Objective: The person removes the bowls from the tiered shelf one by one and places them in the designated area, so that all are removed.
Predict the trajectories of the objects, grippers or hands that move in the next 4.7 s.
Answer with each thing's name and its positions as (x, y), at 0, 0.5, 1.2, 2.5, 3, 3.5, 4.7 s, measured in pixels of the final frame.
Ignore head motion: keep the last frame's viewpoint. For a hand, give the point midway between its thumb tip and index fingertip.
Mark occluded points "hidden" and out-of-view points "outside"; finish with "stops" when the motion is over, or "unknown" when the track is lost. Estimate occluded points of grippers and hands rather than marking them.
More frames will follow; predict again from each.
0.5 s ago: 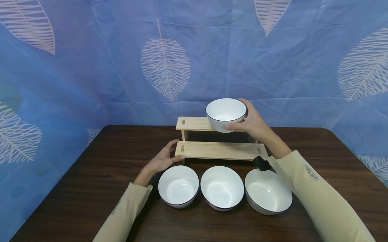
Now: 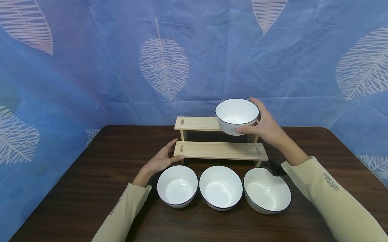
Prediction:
white bowl with dark rim: (237, 116) (249, 122) (268, 132) (293, 153) (302, 161) (307, 169) hidden
right hand: (249, 113) (261, 119) (280, 131) (306, 152) (315, 159) (320, 166) unknown

